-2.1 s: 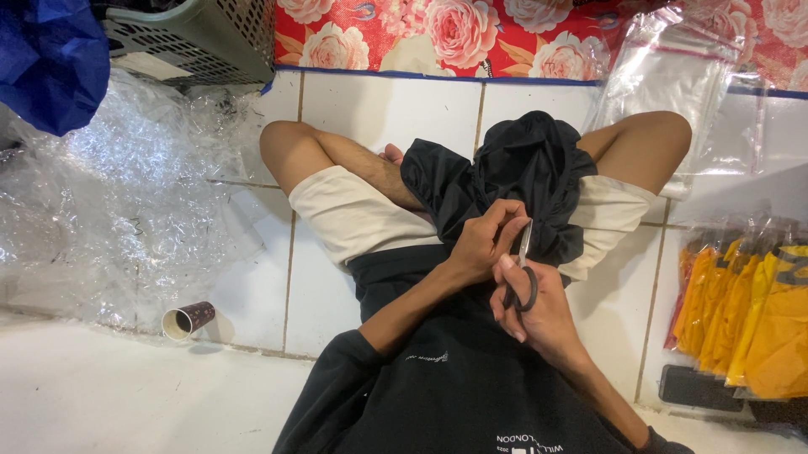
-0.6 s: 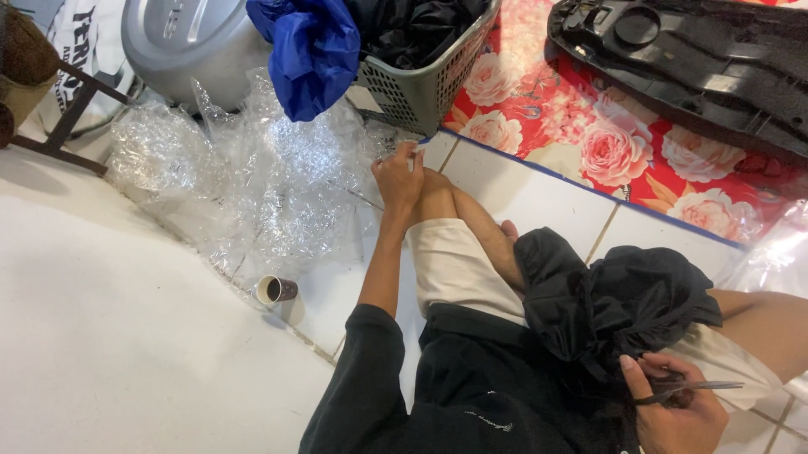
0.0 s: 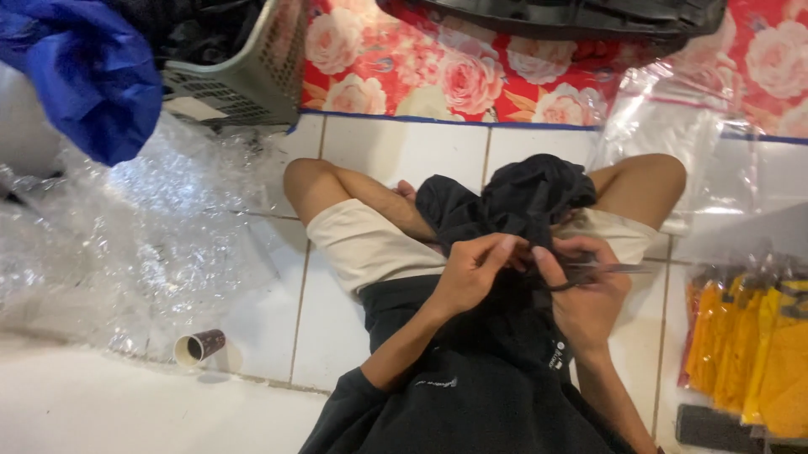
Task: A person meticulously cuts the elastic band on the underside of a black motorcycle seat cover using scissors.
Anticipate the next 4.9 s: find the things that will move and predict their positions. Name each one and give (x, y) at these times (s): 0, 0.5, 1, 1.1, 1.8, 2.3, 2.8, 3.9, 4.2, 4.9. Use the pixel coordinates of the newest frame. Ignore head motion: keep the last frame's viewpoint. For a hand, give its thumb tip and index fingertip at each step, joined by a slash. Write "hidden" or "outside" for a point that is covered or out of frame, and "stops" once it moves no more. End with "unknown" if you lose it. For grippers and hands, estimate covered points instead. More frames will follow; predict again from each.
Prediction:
black-handled scissors: (591, 269) (584, 274) (598, 266) (598, 266) (565, 286) (571, 283) (580, 273) (586, 266) stops
left hand: (513, 240)/(532, 246) (520, 245)/(542, 217) (521, 248)/(528, 235) (523, 251)/(530, 237) (523, 247)/(521, 237) (516, 243)/(515, 240) (518, 248)/(518, 244) (495, 240)/(503, 240) (496, 240)/(499, 239) (512, 248)/(510, 250)
right hand: (534, 246)/(560, 243) (528, 256)/(553, 262) (549, 250)/(566, 256) (547, 251)/(565, 255) (534, 256)/(545, 268) (523, 257)/(538, 264) (528, 257)/(545, 264) (535, 252)/(552, 257) stops

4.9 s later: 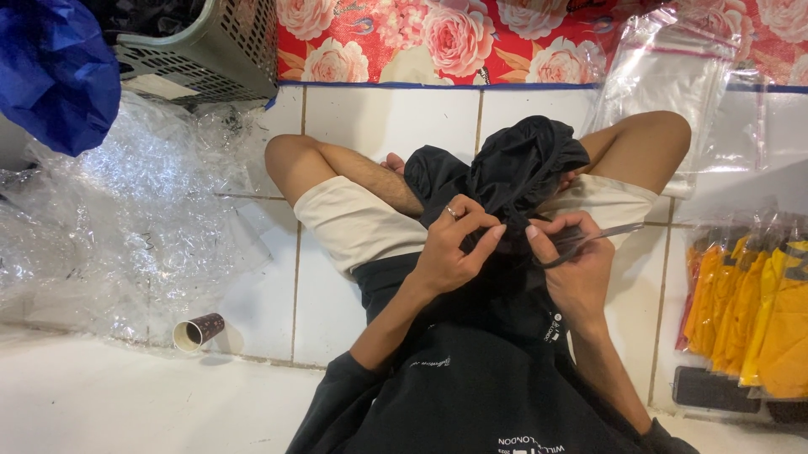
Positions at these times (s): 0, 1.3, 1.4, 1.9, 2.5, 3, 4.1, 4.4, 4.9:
black-handled scissors: (585, 238) (517, 258) (518, 259) (518, 255) (565, 257) (567, 243) (562, 245) (560, 246) (553, 248)
black motorcycle seat cover: (501, 177) (503, 177) (503, 177) (504, 178) (498, 175) (493, 197) (501, 175) stops
left hand: (501, 226)/(499, 227) (502, 218)/(509, 225) (502, 219)/(509, 225) (504, 220)/(511, 225) (495, 215)/(503, 223) (350, 152)/(352, 148) (520, 241)/(519, 204) (526, 240)/(528, 218) (515, 226)/(519, 226)
right hand: (526, 226)/(545, 230) (499, 258)/(491, 287) (496, 259)/(491, 288) (493, 257)/(494, 288) (524, 248)/(534, 247) (531, 242)/(539, 245) (525, 245)/(527, 233) (520, 250)/(522, 236) (517, 250)/(519, 236)

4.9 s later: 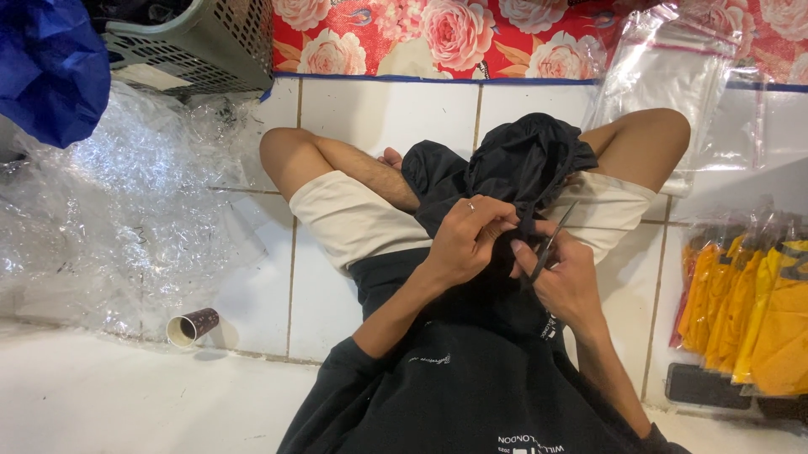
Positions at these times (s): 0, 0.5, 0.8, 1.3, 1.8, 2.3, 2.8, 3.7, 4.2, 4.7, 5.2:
black-handled scissors: (550, 243) (549, 244) (553, 244) (551, 247) (579, 247) (588, 252) (575, 251) (570, 241) (572, 242) (578, 243) (585, 248)
black motorcycle seat cover: (502, 173) (501, 179) (502, 187) (505, 170) (507, 184) (505, 182) (507, 182) (509, 190) stops
left hand: (513, 221)/(517, 221) (443, 183)/(454, 196) (266, 145)/(241, 102) (514, 228)/(541, 198) (506, 233)/(514, 230) (502, 236)/(511, 227) (517, 252)/(524, 235) (514, 237)/(527, 240) (517, 240)/(529, 238) (520, 239)/(533, 235) (518, 236)/(530, 229)
right hand: (515, 245)/(517, 232) (515, 246)/(515, 235) (517, 244)/(518, 235) (518, 248)/(515, 240) (535, 255)/(532, 250) (538, 253)/(538, 243) (524, 247)/(526, 239) (536, 246)/(528, 249) (540, 239)/(532, 245) stops

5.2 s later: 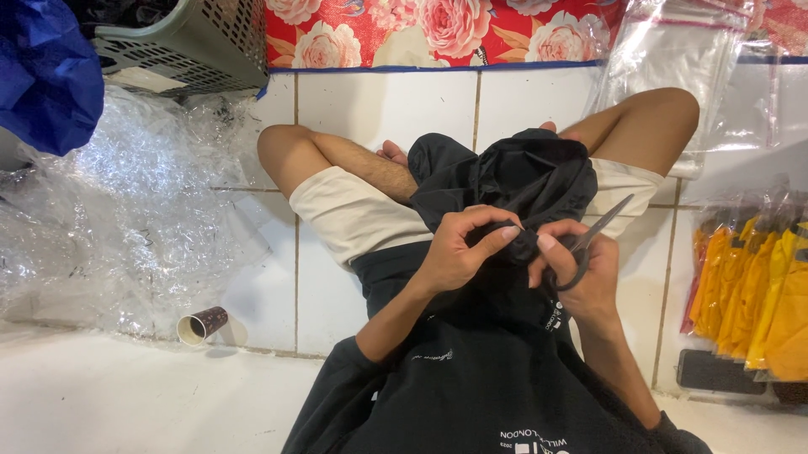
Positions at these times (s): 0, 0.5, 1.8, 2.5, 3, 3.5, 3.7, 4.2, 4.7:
black-handled scissors: (585, 240) (580, 237) (554, 278) (557, 276) (539, 277) (540, 275) (544, 276) (539, 282) (538, 275)
black motorcycle seat cover: (506, 180) (507, 179) (487, 172) (488, 172) (485, 172) (487, 173) (488, 173) (489, 173) (493, 167)
left hand: (514, 230)/(527, 222) (517, 245)/(522, 226) (500, 229)/(489, 237) (502, 228)/(494, 237) (501, 225)/(496, 239) (504, 230)/(497, 239) (504, 231)/(498, 238) (503, 230)/(500, 236) (497, 261)/(524, 234)
right hand: (540, 233)/(534, 235) (533, 231)/(530, 233) (500, 278)/(504, 276) (503, 250)/(514, 250) (510, 244)/(514, 242) (506, 247)/(513, 248) (509, 252)/(518, 255) (511, 249)/(517, 242) (517, 247)/(519, 244)

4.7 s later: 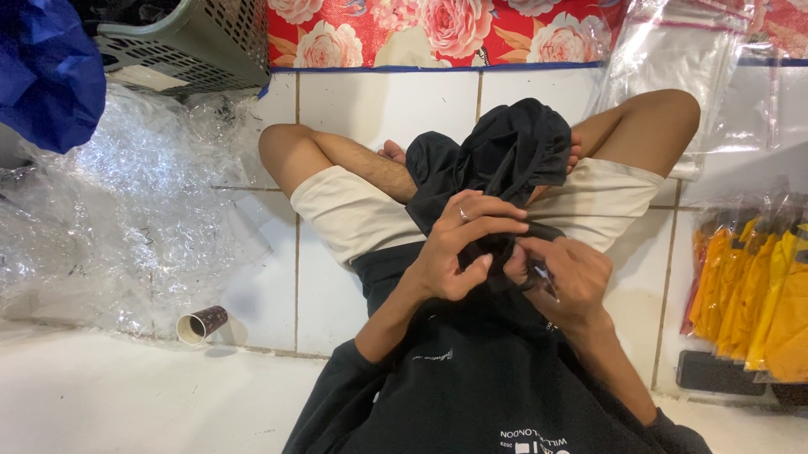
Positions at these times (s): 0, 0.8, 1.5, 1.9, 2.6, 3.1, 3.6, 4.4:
black-handled scissors: (539, 274) (547, 258) (566, 250) (527, 262) (548, 268) (536, 267) (536, 264) (551, 267)
left hand: (499, 259)/(526, 232) (519, 246)/(519, 225) (478, 215)/(489, 216) (490, 233)/(493, 228) (492, 218)/(495, 222) (500, 229)/(499, 203) (498, 219)/(499, 200) (499, 236)/(499, 238)
right hand: (518, 245)/(521, 242) (518, 232)/(523, 230) (520, 246)/(520, 248) (505, 282)/(492, 287) (524, 293)/(507, 294) (542, 278)/(508, 310) (553, 270)/(518, 306) (525, 290)/(537, 284)

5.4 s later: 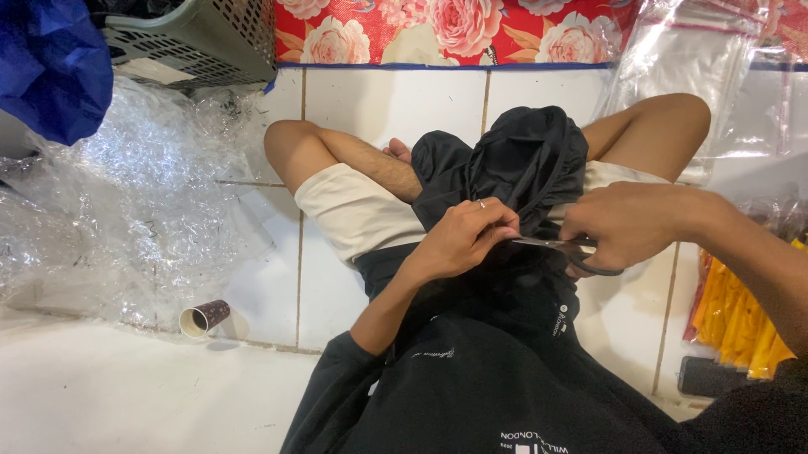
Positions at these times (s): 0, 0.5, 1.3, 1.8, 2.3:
black-handled scissors: (563, 248) (563, 247) (618, 223) (612, 215) (600, 245)
black motorcycle seat cover: (508, 174) (507, 174) (492, 196) (492, 196) (514, 171)
left hand: (515, 229)/(510, 234) (516, 228)/(512, 234) (298, 124)/(305, 143) (232, 112)/(233, 104) (504, 259)/(503, 218)
right hand: (578, 272)/(586, 269) (583, 261)/(597, 268) (587, 238)/(594, 242) (574, 226)/(575, 220) (548, 248)/(559, 227)

